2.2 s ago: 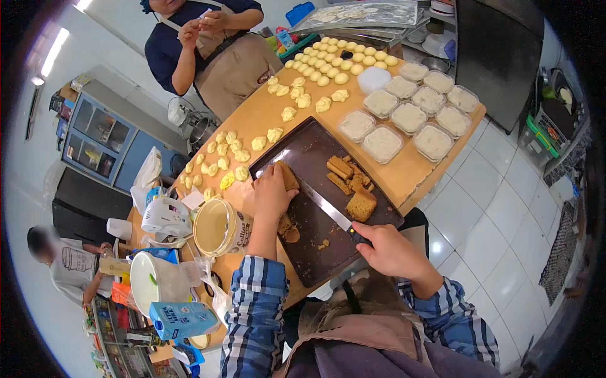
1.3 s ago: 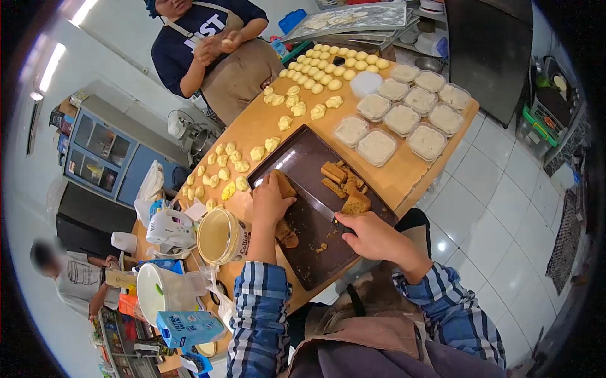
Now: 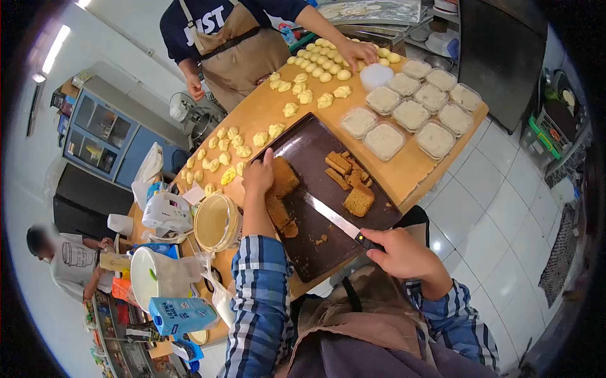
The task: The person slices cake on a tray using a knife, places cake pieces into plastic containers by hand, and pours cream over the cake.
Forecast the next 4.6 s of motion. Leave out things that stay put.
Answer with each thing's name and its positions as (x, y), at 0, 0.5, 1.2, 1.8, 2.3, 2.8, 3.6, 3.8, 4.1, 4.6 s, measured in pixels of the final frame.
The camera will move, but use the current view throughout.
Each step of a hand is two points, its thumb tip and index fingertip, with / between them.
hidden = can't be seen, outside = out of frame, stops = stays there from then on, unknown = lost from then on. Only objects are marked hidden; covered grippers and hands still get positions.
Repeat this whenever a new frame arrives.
long serrated knife with black handle: (343, 224) (347, 229) (345, 231) (340, 231) (338, 235) (330, 234) (334, 229) (340, 229) (340, 226) (336, 217)
left hand: (269, 150)/(263, 164) (268, 154)/(262, 176) (283, 168)/(262, 183) stops
right hand: (369, 251)/(361, 229) (377, 262)/(370, 240) (375, 265)/(370, 240) (368, 261)/(362, 238) (368, 264)/(361, 242) (358, 264)/(354, 243) (363, 263)/(359, 241) (369, 263)/(365, 240) (366, 260)/(363, 237) (361, 245)/(355, 219)

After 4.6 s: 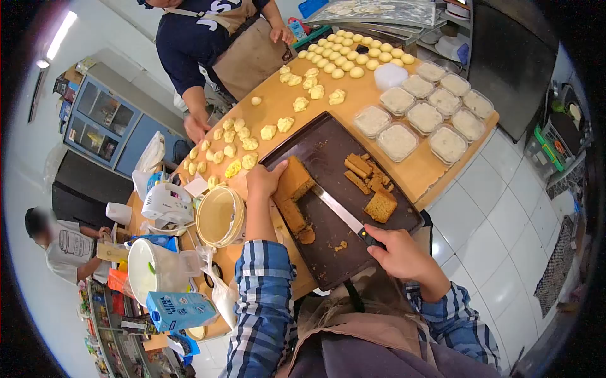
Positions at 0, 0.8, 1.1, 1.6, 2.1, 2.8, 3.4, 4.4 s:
long serrated knife with black handle: (347, 217) (346, 217) (346, 216) (348, 211) (344, 204) (341, 198) (340, 220) (334, 216)
left hand: (289, 163)/(268, 179) (307, 197)/(285, 156) (305, 195)/(287, 156) (304, 195)/(286, 157) (302, 192)/(284, 157) (302, 190)/(285, 156) stops
right hand: (371, 247)/(366, 220) (367, 249)/(364, 225) (369, 249)/(366, 226) (369, 244)/(367, 222) (364, 235)/(361, 215) (360, 228)/(355, 205) (363, 248)/(357, 226) (353, 241)/(347, 219)

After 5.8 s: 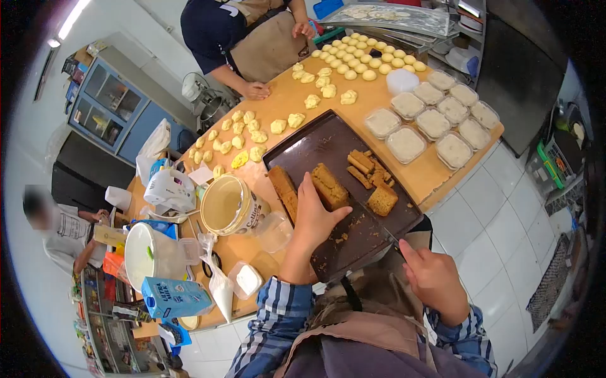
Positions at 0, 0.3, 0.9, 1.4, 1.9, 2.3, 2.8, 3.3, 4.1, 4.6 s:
long serrated knife with black handle: (381, 227) (383, 228) (409, 206) (405, 200) (414, 181) (407, 187) (401, 233) (373, 202) (382, 212) (386, 197)
thick rectangular brown cake block: (329, 186) (325, 186) (324, 185) (332, 193) (334, 188) (337, 206) (327, 210) (329, 211) (338, 207) (336, 201)
left hand: (348, 209)/(307, 173) (356, 207)/(307, 179) (349, 191)/(294, 179) (344, 211)/(311, 178) (344, 202)/(320, 167) (340, 224)/(326, 175) (317, 245)/(295, 204) (332, 238)/(312, 200) (340, 226)/(329, 193) (340, 212)/(328, 185)
right hand: (408, 268)/(403, 244) (416, 276)/(413, 252) (432, 268)/(436, 242) (424, 272)/(436, 247) (419, 262)/(429, 235) (421, 261)/(423, 236) (409, 296)/(404, 268) (393, 287)/(401, 260) (400, 278)/(407, 254) (403, 271)/(410, 246)

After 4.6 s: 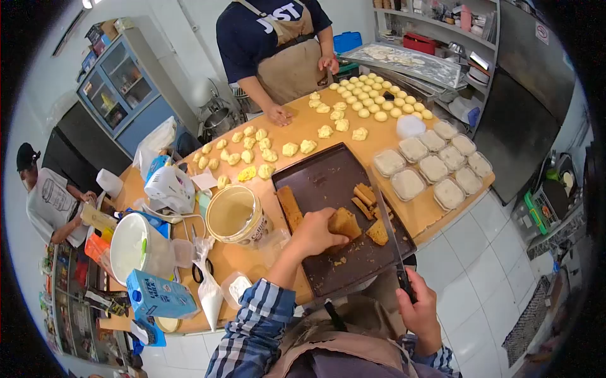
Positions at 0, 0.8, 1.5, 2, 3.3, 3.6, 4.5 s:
long serrated knife with black handle: (388, 227) (375, 214) (373, 205) (369, 198) (356, 214) (346, 249) (347, 261)
thick rectangular brown cake block: (342, 226) (328, 248) (335, 249) (327, 263) (313, 259) (311, 252) hidden
left hand: (344, 236)/(335, 211) (301, 234)/(335, 232) (304, 234)/(335, 231) (311, 242)/(345, 242) (294, 263)/(317, 239) (299, 256)/(311, 233) unknown
right hand: (398, 293)/(405, 271) (353, 269)/(361, 252) (340, 270)/(357, 249) (361, 276)/(370, 252) (376, 281)/(378, 263) (378, 299)/(378, 278) (379, 302)/(379, 281)

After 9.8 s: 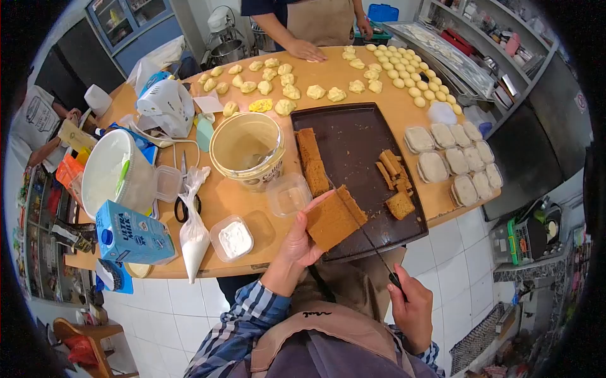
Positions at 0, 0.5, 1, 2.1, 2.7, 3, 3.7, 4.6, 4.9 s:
long serrated knife with black handle: (366, 234) (367, 235) (367, 234) (375, 233) (375, 236) (373, 234) (375, 232) (373, 226) (387, 213)
thick rectangular brown cake block: (334, 218) (335, 219) (336, 219) (350, 227) (347, 223) (346, 221) (350, 217) (353, 217) (345, 222)
left hand: (292, 212)/(335, 191) (296, 213)/(336, 191) (329, 223)/(339, 193) (347, 228)/(351, 204) (343, 222)/(347, 203) (343, 222)/(347, 201) (345, 217)/(351, 202) (353, 213)/(359, 202) (346, 216)/(350, 205)
right hand: (389, 286)/(397, 265) (389, 287)/(397, 265) (391, 287)/(398, 266) (395, 283)/(402, 263) (395, 284)/(403, 264) (394, 280)/(400, 261) (390, 271)/(395, 253) (390, 265)/(396, 247) (401, 260)/(408, 243)

